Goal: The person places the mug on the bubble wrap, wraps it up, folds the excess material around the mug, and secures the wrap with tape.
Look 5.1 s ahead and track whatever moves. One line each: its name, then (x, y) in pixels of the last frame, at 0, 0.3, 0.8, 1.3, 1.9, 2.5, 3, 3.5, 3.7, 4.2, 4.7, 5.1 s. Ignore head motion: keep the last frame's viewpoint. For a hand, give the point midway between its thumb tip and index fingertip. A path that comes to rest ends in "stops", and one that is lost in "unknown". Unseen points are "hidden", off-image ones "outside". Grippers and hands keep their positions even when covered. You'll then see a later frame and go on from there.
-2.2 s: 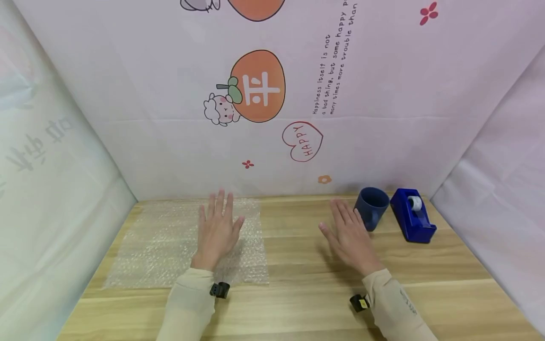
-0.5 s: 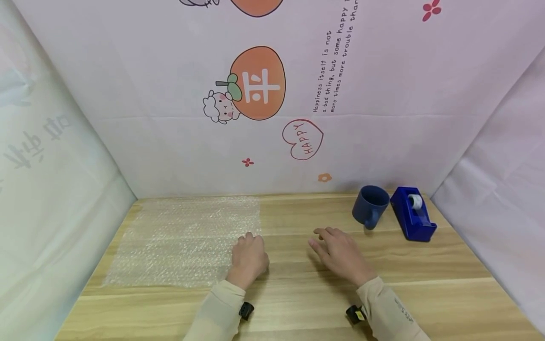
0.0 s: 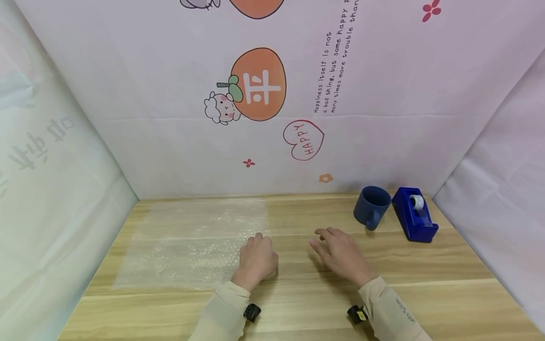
clear bubble wrap sheet: (199, 242) (214, 247) (221, 247) (221, 247) (220, 246) (234, 245) (264, 242) (285, 241) (291, 242) stops
left hand: (274, 256) (287, 261) (295, 260) (269, 239) (252, 232) (251, 232) (254, 232) (255, 237) (256, 240) (258, 246) (256, 254) (257, 257)
right hand: (318, 237) (318, 238) (315, 240) (301, 248) (292, 250) (305, 242) (336, 238) (360, 240) (365, 241) (367, 236) (385, 216) (383, 219)

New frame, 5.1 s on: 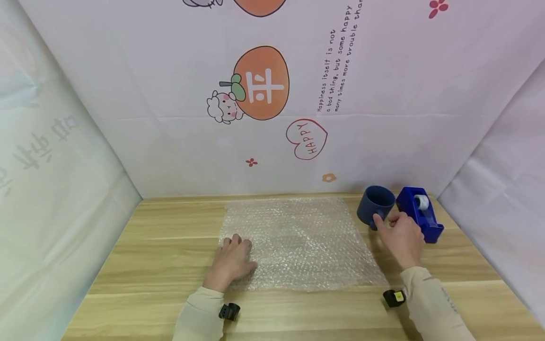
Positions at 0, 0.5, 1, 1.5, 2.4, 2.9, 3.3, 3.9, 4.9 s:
dark blue mug: (376, 206) (375, 206) (376, 205) (373, 201) (335, 208) (314, 215) (301, 221) (288, 225) (287, 227)
right hand: (388, 219) (383, 216) (380, 215) (380, 213) (345, 224) (325, 233) (313, 240) (299, 244) (295, 247)

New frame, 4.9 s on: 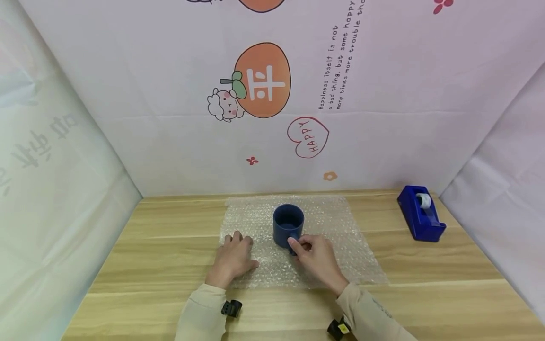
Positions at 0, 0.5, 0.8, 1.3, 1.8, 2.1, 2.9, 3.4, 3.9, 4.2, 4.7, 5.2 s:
clear bubble wrap sheet: (294, 248) (294, 248) (294, 248) (294, 248) (294, 248) (294, 248) (296, 244) (294, 241) (278, 240) (272, 240) stops
right hand: (296, 246) (293, 247) (305, 253) (336, 256) (356, 272) (361, 275) (371, 267) (368, 240) (344, 214) (323, 204) (297, 200) (287, 201)

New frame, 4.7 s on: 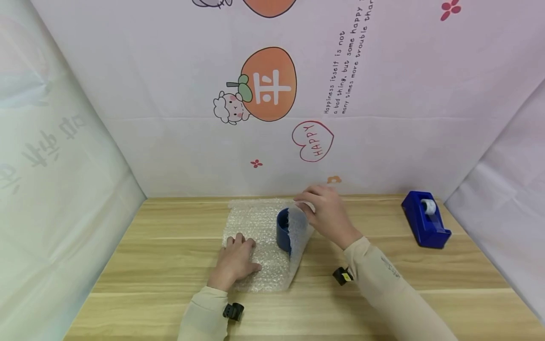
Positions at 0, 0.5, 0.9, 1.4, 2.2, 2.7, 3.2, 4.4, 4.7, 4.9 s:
left hand: (264, 257) (264, 257) (264, 257) (263, 258) (264, 257) (264, 256) (260, 242) (244, 215) stops
right hand: (301, 203) (291, 204) (287, 203) (284, 206) (284, 205) (284, 212) stops

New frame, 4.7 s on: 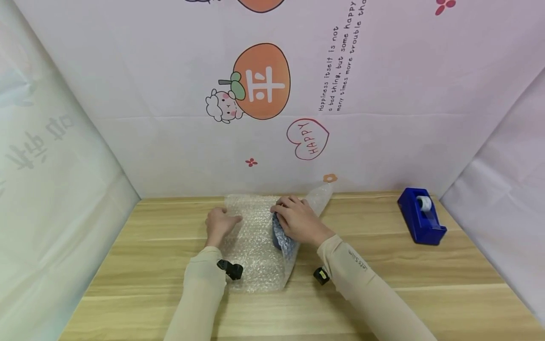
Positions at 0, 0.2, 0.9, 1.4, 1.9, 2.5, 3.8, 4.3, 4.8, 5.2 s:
clear bubble wrap sheet: (270, 240) (270, 240) (268, 239) (269, 239) (271, 238) (277, 238) (288, 230) (290, 230) (291, 233) (292, 234)
dark blue mug: (286, 232) (286, 232) (286, 232) (286, 232) (286, 232) (286, 232) (289, 223) stops
left hand: (238, 214) (240, 215) (251, 208) (262, 203) (269, 205) (280, 210) (304, 226) (302, 221) (301, 226) (299, 231)
right hand: (279, 214) (279, 214) (279, 213) (280, 212) (281, 212) (287, 213) (320, 207) (320, 208) (319, 207) (314, 208)

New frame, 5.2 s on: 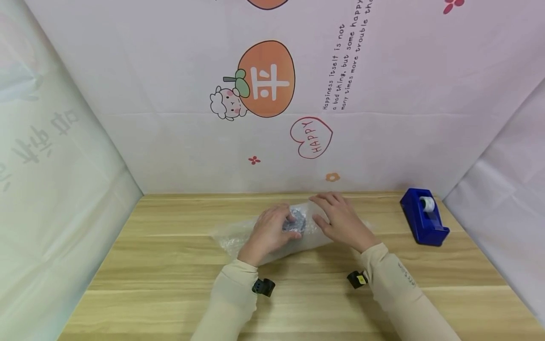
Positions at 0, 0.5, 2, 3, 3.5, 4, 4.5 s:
right hand: (317, 207) (318, 213) (315, 220) (319, 223) (320, 227) (318, 225) (325, 225)

